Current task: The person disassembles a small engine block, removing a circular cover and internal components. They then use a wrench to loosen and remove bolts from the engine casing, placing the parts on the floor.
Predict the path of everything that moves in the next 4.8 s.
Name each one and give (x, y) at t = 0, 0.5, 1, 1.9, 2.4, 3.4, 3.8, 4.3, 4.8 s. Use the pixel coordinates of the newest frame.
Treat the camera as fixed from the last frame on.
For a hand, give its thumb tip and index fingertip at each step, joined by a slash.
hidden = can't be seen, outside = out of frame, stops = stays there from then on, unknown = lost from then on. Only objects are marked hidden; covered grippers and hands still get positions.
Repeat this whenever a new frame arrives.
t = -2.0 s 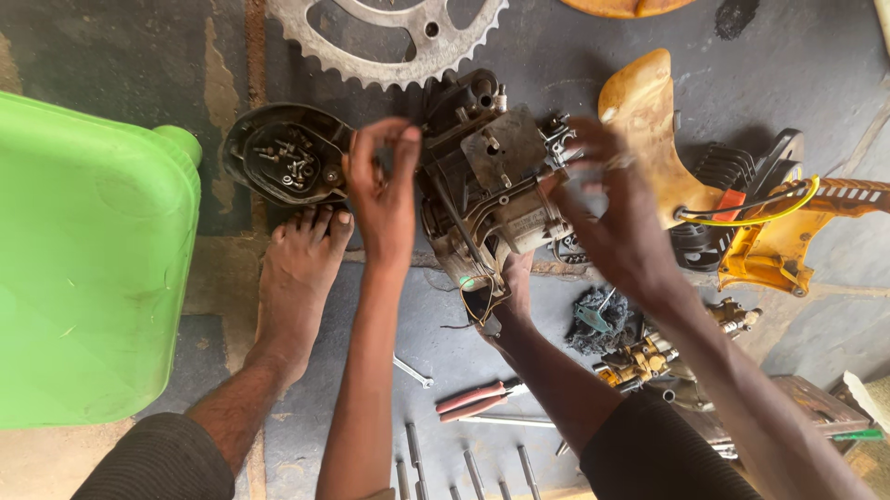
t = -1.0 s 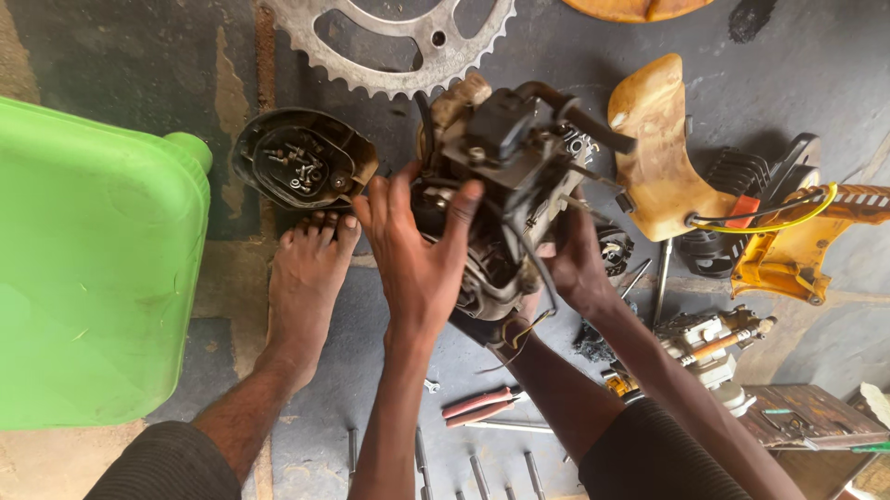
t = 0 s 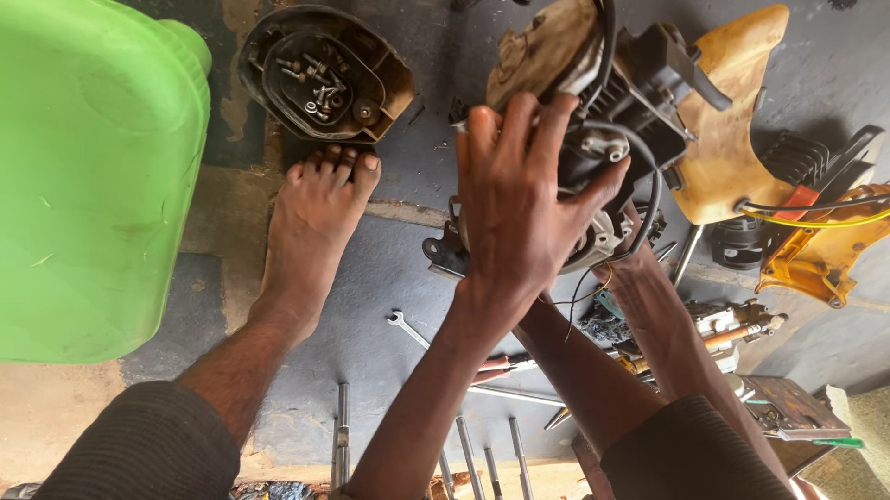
small engine block: (570, 146) (569, 144) (556, 160) (555, 155) (566, 142) (572, 151) (569, 159) (569, 169) (574, 173)
left hand: (625, 169)/(566, 101) (639, 140)/(569, 78) (623, 141)/(568, 70) (611, 146)/(562, 75) (595, 155)/(549, 88) (601, 165)/(559, 93) (594, 178)/(559, 108) (585, 185)/(551, 120) (586, 186)/(549, 126)
right hand: (592, 198)/(572, 170) (625, 164)/(572, 168) (551, 174)/(529, 146) (534, 209)/(542, 146) (557, 219)/(561, 183) (633, 163)/(628, 158) (635, 168)/(638, 164) (639, 182)/(641, 179) (630, 187)/(627, 174)

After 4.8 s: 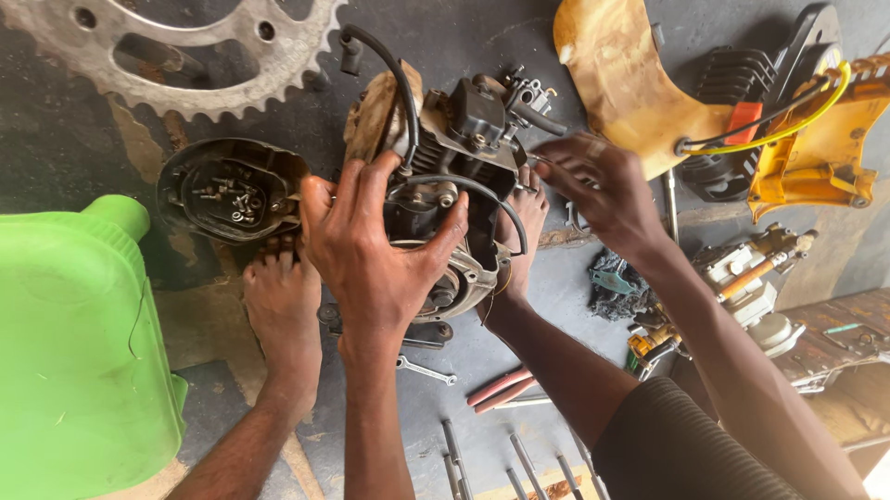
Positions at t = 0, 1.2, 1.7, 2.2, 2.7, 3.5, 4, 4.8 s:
small engine block: (428, 199) (445, 209) (447, 206) (447, 202) (448, 185) (460, 196) (453, 199) (414, 187)
T-handle wrench with teal grip: (613, 275) (613, 275) (613, 275) (613, 275) (613, 275) (613, 275) (613, 275) (662, 250)
left hand: (461, 200)/(396, 162) (468, 210)/(409, 172) (470, 208)/(410, 173) (471, 201)/(409, 167) (484, 178)/(415, 129) (476, 184)/(416, 152) (472, 194)/(412, 162) (471, 186)/(397, 140)
right hand: (542, 172)/(537, 159) (626, 190)/(620, 190) (567, 246)/(570, 177) (503, 262)/(566, 168) (524, 218)/(573, 132) (500, 222)/(569, 144) (641, 271)/(652, 262) (664, 255)/(679, 248)

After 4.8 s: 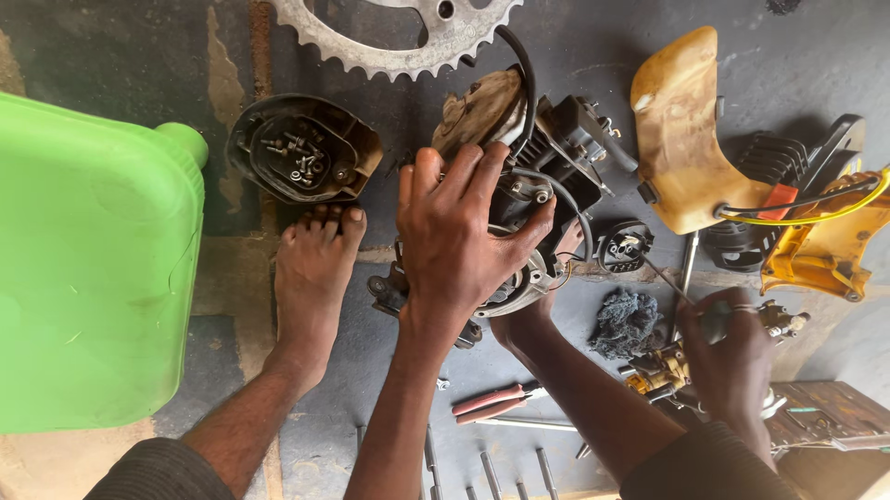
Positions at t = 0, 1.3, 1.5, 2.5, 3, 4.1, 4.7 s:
small engine block: (501, 194) (500, 185) (499, 185) (506, 194) (509, 194) (510, 194) (519, 197)
T-handle wrench with teal grip: (691, 304) (655, 270) (626, 221) (603, 177) (627, 195) (602, 164) (591, 144)
left hand: (553, 206)/(497, 148) (551, 199)/(497, 139) (553, 198)/(498, 138) (559, 186)/(506, 128) (555, 187)/(511, 130) (562, 186)/(508, 133) (563, 184)/(513, 131)
right hand: (682, 309)/(697, 306) (649, 269)/(647, 252) (650, 255)/(640, 229) (634, 229)/(617, 217) (690, 240)/(654, 217) (670, 224)/(611, 205) (620, 213)/(604, 190)

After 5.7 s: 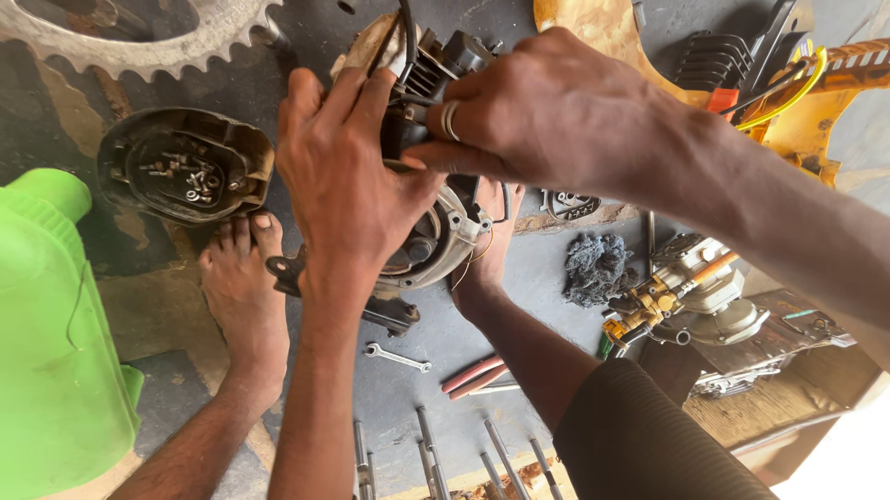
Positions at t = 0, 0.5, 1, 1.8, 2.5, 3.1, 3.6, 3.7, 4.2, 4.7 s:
small engine block: (403, 167) (423, 159) (431, 144) (436, 150) (433, 150) (435, 150) (433, 153) (435, 152) (441, 155) (443, 156)
left hand: (432, 151)/(384, 87) (466, 112)/(424, 56) (467, 109)/(433, 41) (471, 98)/(434, 52) (458, 121)/(427, 48) (465, 110)/(434, 54) (463, 108)/(435, 46) (464, 107)/(437, 51) (468, 102)/(442, 64) (474, 118)/(441, 71)
right hand: (430, 161)/(458, 141) (443, 98)/(506, 99) (479, 120)/(515, 90) (477, 104)/(526, 94) (484, 132)/(516, 95) (477, 117)/(523, 101) (484, 112)/(528, 105) (483, 105)/(527, 103) (476, 90)/(538, 93) (451, 86)/(492, 82)

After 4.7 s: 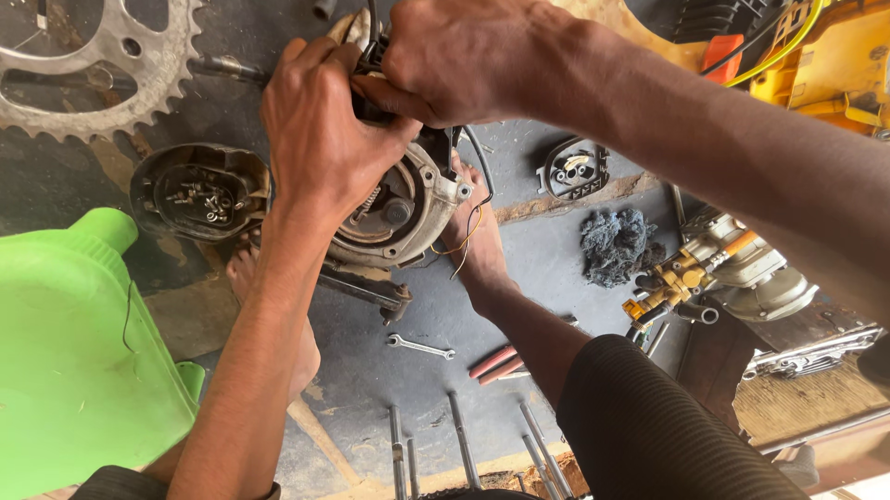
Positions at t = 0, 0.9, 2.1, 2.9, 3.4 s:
small engine block: (385, 160) (380, 171) (386, 244) (387, 249) (397, 248)
T-handle wrench with teal grip: hidden (493, 29) (544, 292) stops
red-handled pliers: (498, 362) (498, 362) (522, 383) (525, 282) (476, 193)
left hand: (411, 119)/(367, 80) (413, 114)/(360, 73) (428, 180)/(365, 143) (424, 186)/(379, 163) (453, 177)/(402, 154)
right hand: (367, 96)/(417, 82) (481, 80)/(536, 50) (501, 423)/(515, 408) (523, 371)/(552, 319) (478, 260)/(508, 213)

